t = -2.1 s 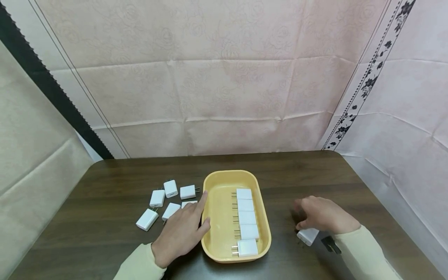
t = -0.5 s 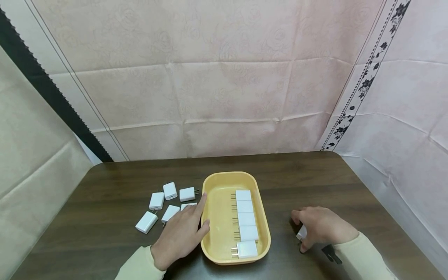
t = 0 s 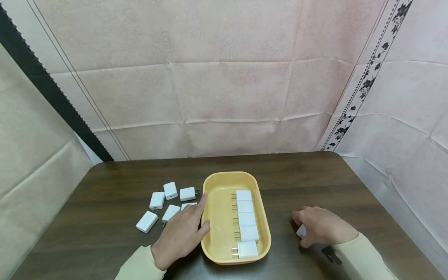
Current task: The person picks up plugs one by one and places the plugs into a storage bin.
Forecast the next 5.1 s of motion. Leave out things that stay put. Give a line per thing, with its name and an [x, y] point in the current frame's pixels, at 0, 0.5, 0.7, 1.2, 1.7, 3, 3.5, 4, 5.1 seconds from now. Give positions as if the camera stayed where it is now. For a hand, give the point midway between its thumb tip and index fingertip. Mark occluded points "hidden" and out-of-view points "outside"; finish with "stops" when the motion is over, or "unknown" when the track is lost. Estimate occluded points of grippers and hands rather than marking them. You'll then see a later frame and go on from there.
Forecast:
white plug adapter: [302, 231] [299, 228] [297, 226] [294, 223] [290, 218] [280, 204] [275, 201] [270, 200] [262, 195]
right hand: [301, 236] [298, 233] [295, 232] [290, 228] [284, 220] [272, 205] [266, 203] [262, 205] [250, 200]

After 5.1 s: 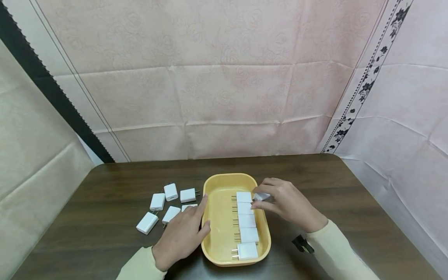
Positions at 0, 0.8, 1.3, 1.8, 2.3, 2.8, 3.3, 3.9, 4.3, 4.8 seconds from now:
white plug adapter: [262, 197] [254, 194] [249, 192] [247, 193] [245, 193] [242, 192] [242, 190] stops
right hand: [250, 202] [243, 199] [239, 197] [236, 199] [235, 199] [236, 193] [237, 192] [238, 190] stops

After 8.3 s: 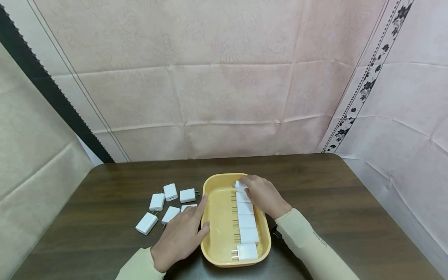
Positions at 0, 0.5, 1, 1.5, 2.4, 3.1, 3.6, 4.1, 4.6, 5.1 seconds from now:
white plug adapter: [241, 185] [241, 184] [240, 185] [239, 186] [238, 186] [230, 188] [230, 189] [231, 187] [237, 187] [238, 188]
right hand: [241, 187] [241, 186] [242, 187] [242, 188] [242, 188] [242, 188] [233, 189] [229, 192] [233, 192] [236, 190]

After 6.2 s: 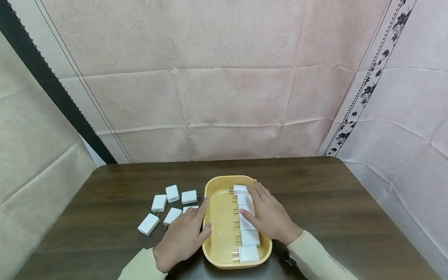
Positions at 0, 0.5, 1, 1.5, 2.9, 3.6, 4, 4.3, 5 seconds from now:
white plug adapter: [190, 208] [190, 208] [190, 208] [190, 213] [190, 209] [195, 205] [199, 208] [204, 212] [211, 218]
left hand: [208, 209] [206, 207] [184, 202] [188, 212] [187, 210] [192, 206] [197, 208] [203, 212] [211, 219]

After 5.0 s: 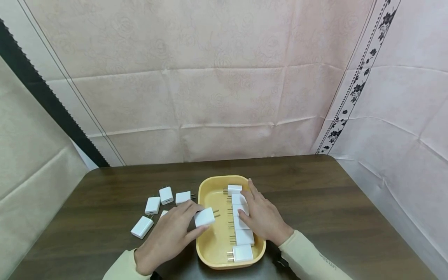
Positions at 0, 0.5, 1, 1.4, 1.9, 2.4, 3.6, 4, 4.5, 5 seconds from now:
white plug adapter: [204, 218] [207, 221] [211, 232] [214, 240] [216, 244] [217, 247] [217, 251] stops
left hand: [205, 219] [208, 224] [212, 233] [214, 241] [216, 246] [217, 253] [215, 258] [214, 258] [215, 258] [215, 251]

